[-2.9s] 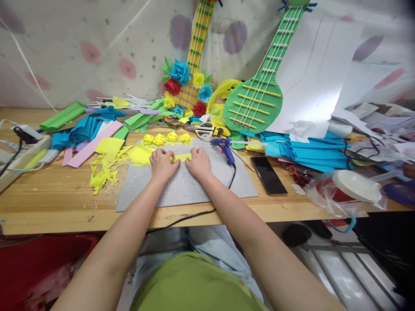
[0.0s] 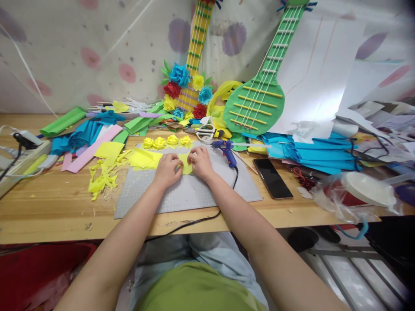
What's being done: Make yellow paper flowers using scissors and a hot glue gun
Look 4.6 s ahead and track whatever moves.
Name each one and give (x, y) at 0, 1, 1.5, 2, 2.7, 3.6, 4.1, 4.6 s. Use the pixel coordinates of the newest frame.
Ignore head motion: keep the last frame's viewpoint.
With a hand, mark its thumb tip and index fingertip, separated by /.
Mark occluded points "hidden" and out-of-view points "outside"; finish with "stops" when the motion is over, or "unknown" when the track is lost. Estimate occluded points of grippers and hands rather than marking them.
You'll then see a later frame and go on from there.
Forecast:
left hand: (181, 166)/(183, 166) (182, 167)/(186, 162) (174, 164)/(180, 158) (178, 168)/(183, 168) (178, 169)/(183, 170) (178, 170)/(185, 165) (180, 171)/(187, 167) (180, 170)/(187, 168)
right hand: (192, 161)/(187, 164) (195, 162)/(188, 159) (193, 160)/(185, 152) (190, 165)/(187, 164) (188, 162)/(188, 163) (187, 160)/(189, 162) (186, 162)/(188, 159) (190, 160)/(191, 152)

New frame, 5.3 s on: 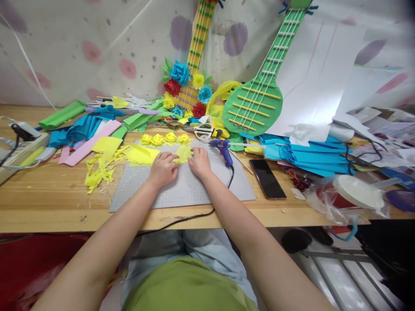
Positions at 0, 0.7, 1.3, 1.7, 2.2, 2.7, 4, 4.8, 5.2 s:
folded yellow paper piece: (183, 155) (181, 156) (174, 153) (174, 154) (179, 153) (180, 151) (182, 155) stops
left hand: (175, 167)/(179, 167) (177, 166)/(179, 161) (178, 164)/(174, 151) (178, 164)/(175, 152) (174, 164)/(179, 153) (177, 169)/(182, 159) (182, 162)/(181, 158) (181, 161)/(180, 161) (181, 161)/(181, 162)
right hand: (190, 158)/(190, 151) (187, 160)/(185, 156) (187, 160)/(181, 155) (180, 161)/(179, 156) (184, 156)/(187, 150) (186, 158)/(189, 152) (187, 162)/(186, 161) (187, 167)/(186, 163) (187, 163)/(186, 163)

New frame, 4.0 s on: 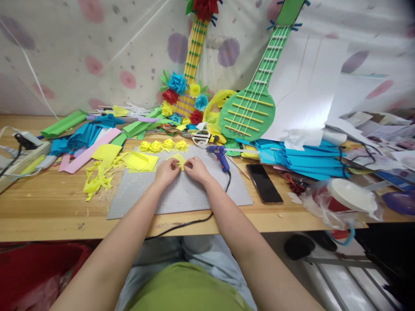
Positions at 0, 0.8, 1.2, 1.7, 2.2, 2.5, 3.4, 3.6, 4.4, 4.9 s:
left hand: (180, 168)/(179, 164) (179, 167)/(178, 167) (179, 167)/(179, 168) (179, 167)/(179, 168) (178, 167)/(177, 163) (170, 166)/(175, 162) (172, 166)/(173, 166) (180, 170)/(178, 170) (177, 169)/(177, 165) (177, 168)/(179, 167)

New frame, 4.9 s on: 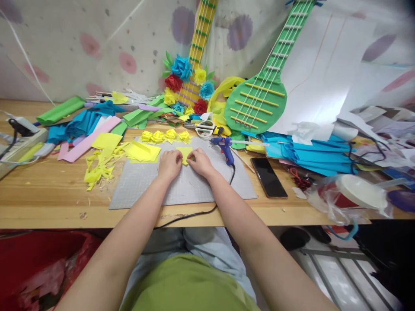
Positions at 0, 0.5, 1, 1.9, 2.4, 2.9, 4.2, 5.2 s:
left hand: (180, 160)/(182, 159) (180, 160)/(182, 160) (179, 160)/(181, 160) (180, 160)/(182, 157) (181, 160)/(182, 160) (182, 160)/(183, 160) (182, 159)/(182, 160) (185, 167)/(182, 160)

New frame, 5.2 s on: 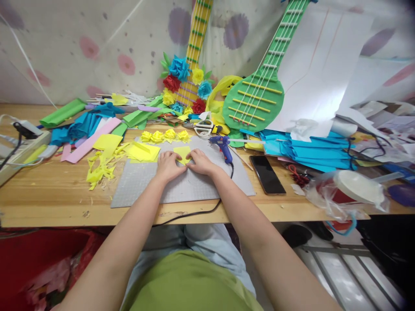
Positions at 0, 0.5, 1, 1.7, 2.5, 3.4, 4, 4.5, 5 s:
left hand: (185, 166)/(181, 160) (184, 163)/(181, 160) (182, 162)/(181, 160) (174, 159)/(179, 159) (186, 165)/(183, 161) (177, 158)/(176, 153) (180, 162)/(182, 155) (182, 159)/(183, 155) (172, 160)/(178, 151)
right hand: (187, 164)/(186, 159) (187, 161)/(186, 159) (188, 160)/(187, 159) (186, 163)/(187, 158) (192, 158)/(192, 153) (195, 157)/(193, 150) (197, 158)/(191, 152) (190, 158)/(186, 156) (185, 158)/(185, 156)

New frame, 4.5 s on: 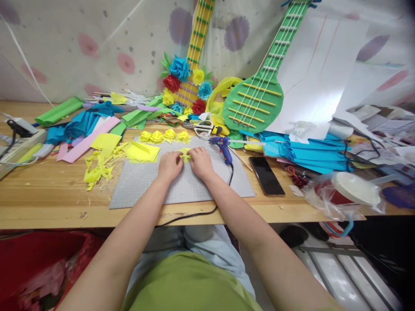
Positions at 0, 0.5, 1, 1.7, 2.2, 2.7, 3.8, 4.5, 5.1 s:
left hand: (182, 160)/(183, 156) (171, 160)/(178, 151) (173, 160)/(176, 151) (175, 161)/(176, 162) (174, 162)/(176, 161) (179, 160)/(176, 161) (182, 159)/(177, 153) (178, 161)/(181, 160) (185, 164)/(190, 166)
right hand: (190, 159)/(186, 156) (185, 159)/(185, 157) (184, 163)/(181, 163) (187, 159)/(184, 155) (187, 159)/(184, 157) (184, 159)/(183, 158) (189, 159)/(186, 154) (194, 157)/(189, 154) (198, 160)/(189, 158)

